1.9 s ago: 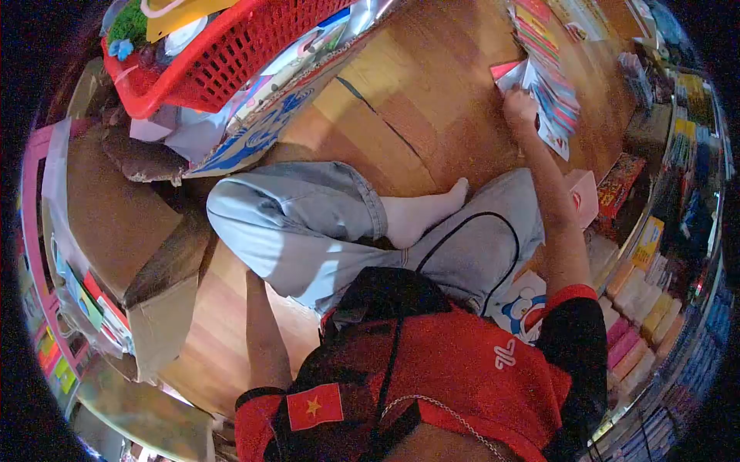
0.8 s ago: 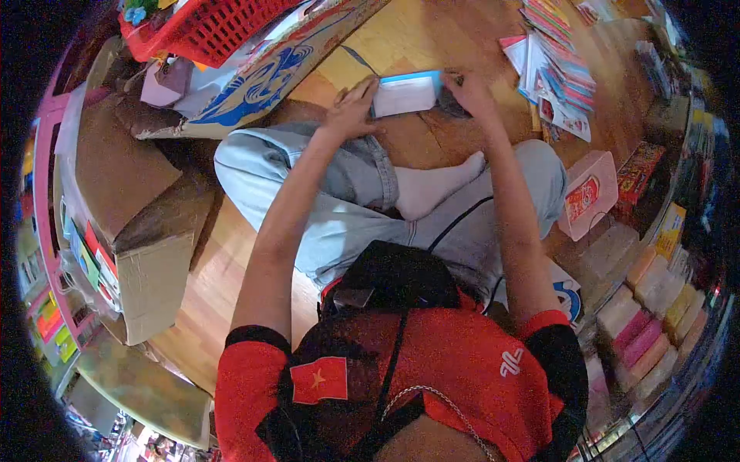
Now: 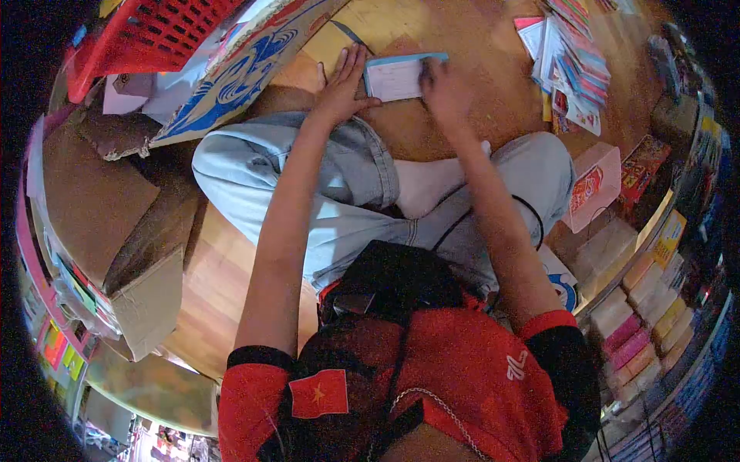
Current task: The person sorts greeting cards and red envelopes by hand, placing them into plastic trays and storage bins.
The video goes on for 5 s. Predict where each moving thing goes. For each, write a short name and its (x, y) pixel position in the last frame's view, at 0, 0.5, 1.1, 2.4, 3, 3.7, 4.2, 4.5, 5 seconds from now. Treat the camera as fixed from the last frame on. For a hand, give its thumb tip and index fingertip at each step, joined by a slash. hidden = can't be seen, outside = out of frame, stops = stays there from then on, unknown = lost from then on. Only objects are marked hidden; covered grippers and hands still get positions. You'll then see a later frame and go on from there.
blue and white card pack: (407, 77) (404, 76) (410, 73) (414, 72) (404, 95) (397, 96) (406, 103) (392, 96) (395, 95)
dark gray wiping cloth: (431, 79) (438, 67) (377, 87) (385, 83) (495, 77) (404, 116) (393, 70) (437, 116) (436, 117)
right hand: (424, 84)/(429, 65) (430, 67)/(440, 53) (379, 98)/(371, 75) (394, 82)/(390, 64) (498, 65)/(512, 67) (442, 138)/(454, 98) (424, 137)/(452, 102) stops

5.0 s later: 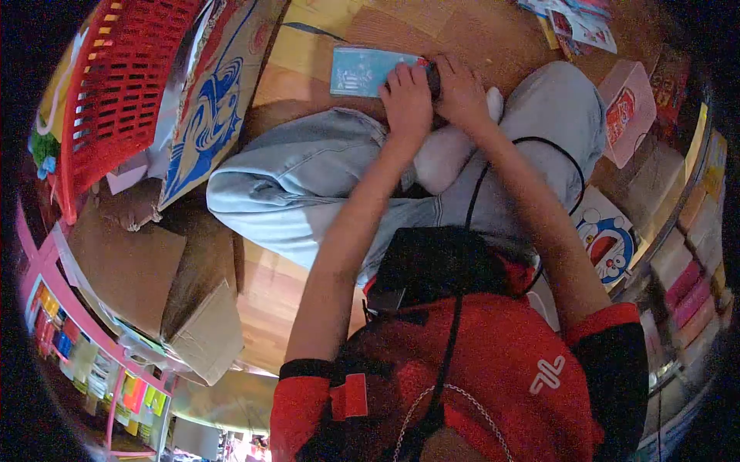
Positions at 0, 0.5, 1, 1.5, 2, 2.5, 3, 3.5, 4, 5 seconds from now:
blue and white card pack: (377, 72) (377, 74) (380, 71) (384, 77) (384, 60) (362, 48) (365, 49) (362, 52) (363, 46) (363, 25)
dark gray wiping cloth: (429, 80) (431, 78) (419, 89) (377, 71) (353, 51) (367, 29) (352, 37) (366, 1) outside outside
left hand: (419, 81)/(414, 73) (425, 76)/(424, 61) (397, 92)/(387, 73) (368, 80)/(358, 68) (348, 55)/(338, 49) (388, 45)/(361, 30) (358, 95)/(308, 67) (347, 93)/(310, 66) (342, 94)/(309, 66) (337, 68)/(320, 51)
right hand: (426, 100)/(437, 56) (427, 100)/(434, 57) (423, 101)/(439, 54) (423, 103)/(439, 54) (423, 75)/(427, 28) (397, 32)/outside (368, 72)/(342, 58) (365, 49)/(348, 32) (364, 28)/(348, 8) outside

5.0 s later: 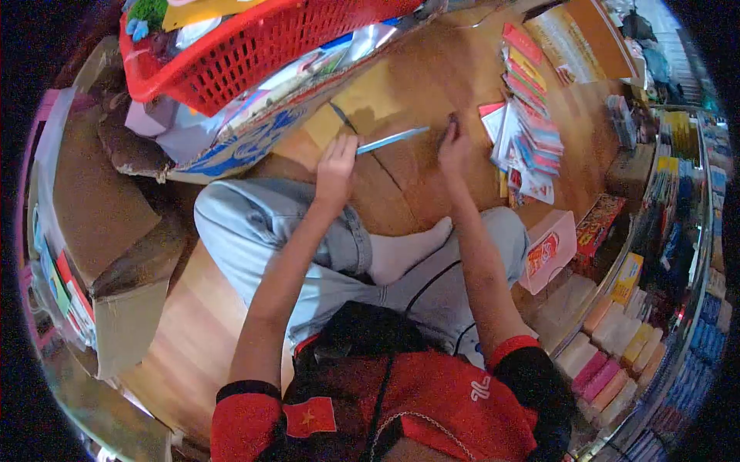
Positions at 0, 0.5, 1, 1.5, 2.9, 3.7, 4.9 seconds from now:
blue and white card pack: (391, 140) (389, 152) (381, 155) hidden (399, 179) (469, 233) (384, 185)
dark gray wiping cloth: (451, 129) (376, 149) (387, 141) (414, 146) (442, 162) (449, 160) (449, 160)
pink plastic tray: (548, 249) (548, 249) (548, 249) (548, 249) (548, 249) (548, 249) (582, 195)
red lucky money envelope: (542, 254) (542, 254) (542, 254) (542, 254) (542, 254) (542, 254) (583, 195)
left hand: (357, 160)/(356, 142) (356, 175)/(344, 133) (359, 180)/(345, 135) unknown
right hand: (447, 123)/(449, 115) (360, 164)/(357, 147) (375, 161)/(371, 142) (391, 149)/(399, 127) (441, 151)/(451, 136) (484, 249)/(480, 238) (586, 249)/(575, 248)

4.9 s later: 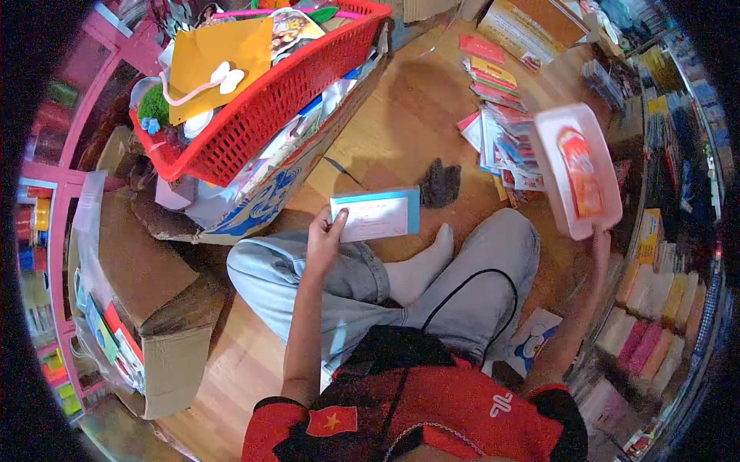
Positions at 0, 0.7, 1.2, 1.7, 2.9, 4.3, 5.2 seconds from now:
blue and white card pack: (375, 215) (352, 205) (352, 202) (373, 215) (411, 164) (440, 108) (440, 102)
pink plastic tray: (577, 171) (424, 125) (425, 120) (425, 120) (425, 120) (426, 115) (430, 111)
red lucky money envelope: (578, 171) (422, 120) (414, 114) (410, 101) stops
left hand: (345, 212)/(348, 213) (324, 204)/(328, 203) (328, 201)/(330, 202) (341, 187)/(338, 180) (380, 125)/(379, 138) (443, 121)/(443, 102) (420, 151)/(425, 142)
right hand: (596, 222)/(587, 226) (467, 131)/(474, 128) (436, 133)/(442, 112) (474, 156)/(495, 133) (432, 169)/(436, 159) (472, 136)/(472, 140) (526, 129)/(538, 126)

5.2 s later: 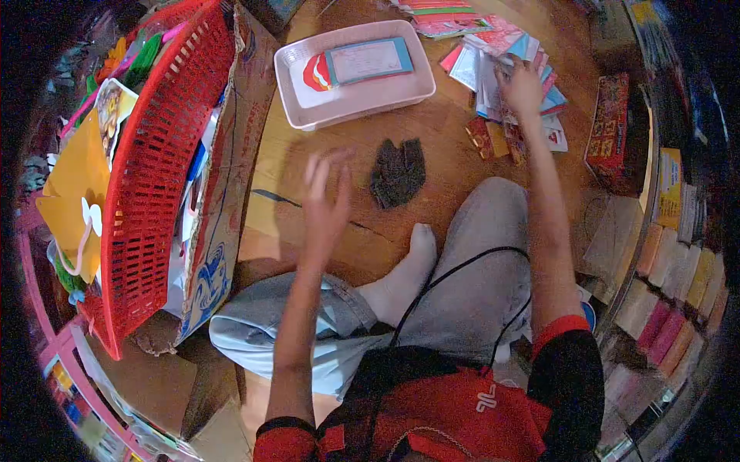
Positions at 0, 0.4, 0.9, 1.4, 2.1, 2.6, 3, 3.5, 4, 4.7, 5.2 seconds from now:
dark gray wiping cloth: (397, 172) (397, 172) (391, 174) (387, 175) (320, 227) (345, 197) (381, 172) (382, 195) (378, 214) (369, 279) (350, 240)
pink floral card pack: hidden (537, 90) (403, 220) (312, 231) (330, 189) (328, 194) (326, 198) (329, 208) (328, 225) (311, 272) (305, 242)
left hand: (345, 169)/(347, 154) (363, 211)/(369, 204) (347, 253)/(342, 230) (308, 262)/(274, 240) (322, 244)/(284, 210) unknown
right hand: (498, 67)/(513, 57) (546, 82)/(545, 75) (462, 137)/(450, 124) (376, 186)/(385, 155) (311, 237)/(297, 216) (336, 205)/(326, 189) (353, 161)/(367, 136) (349, 180)/(356, 176) (341, 205)/(354, 187) (336, 264)/(338, 243) (323, 218)/(333, 200)

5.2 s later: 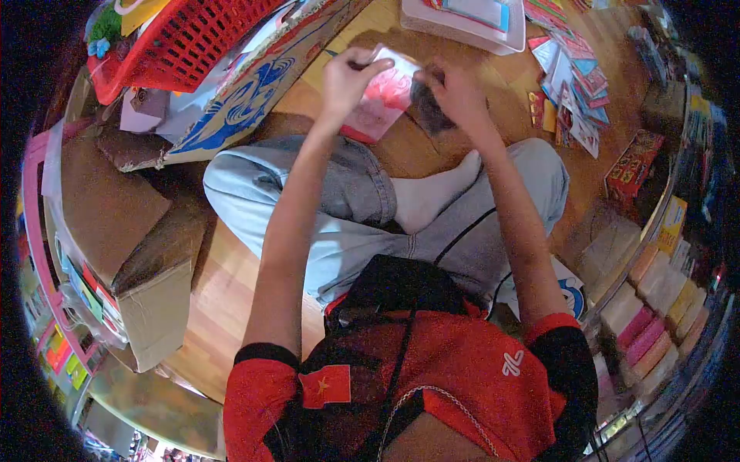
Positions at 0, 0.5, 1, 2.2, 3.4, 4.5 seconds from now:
dark gray wiping cloth: (431, 106) (455, 77) (419, 87) (385, 105) (424, 74) (392, 108)
pink floral card pack: (380, 95) (406, 84) (401, 89) (413, 83) (400, 93) (406, 91)
left hand: (392, 65)/(379, 62) (378, 117)/(361, 88) (379, 121)/(361, 94) (360, 106)/(351, 98) (358, 103)/(354, 97) (346, 116)/(335, 105)
right hand: (415, 78)/(426, 72) (456, 57)/(473, 55) (408, 82)/(401, 66) (377, 104)/(375, 77) (400, 73)/(410, 50) (381, 105)/(384, 80)

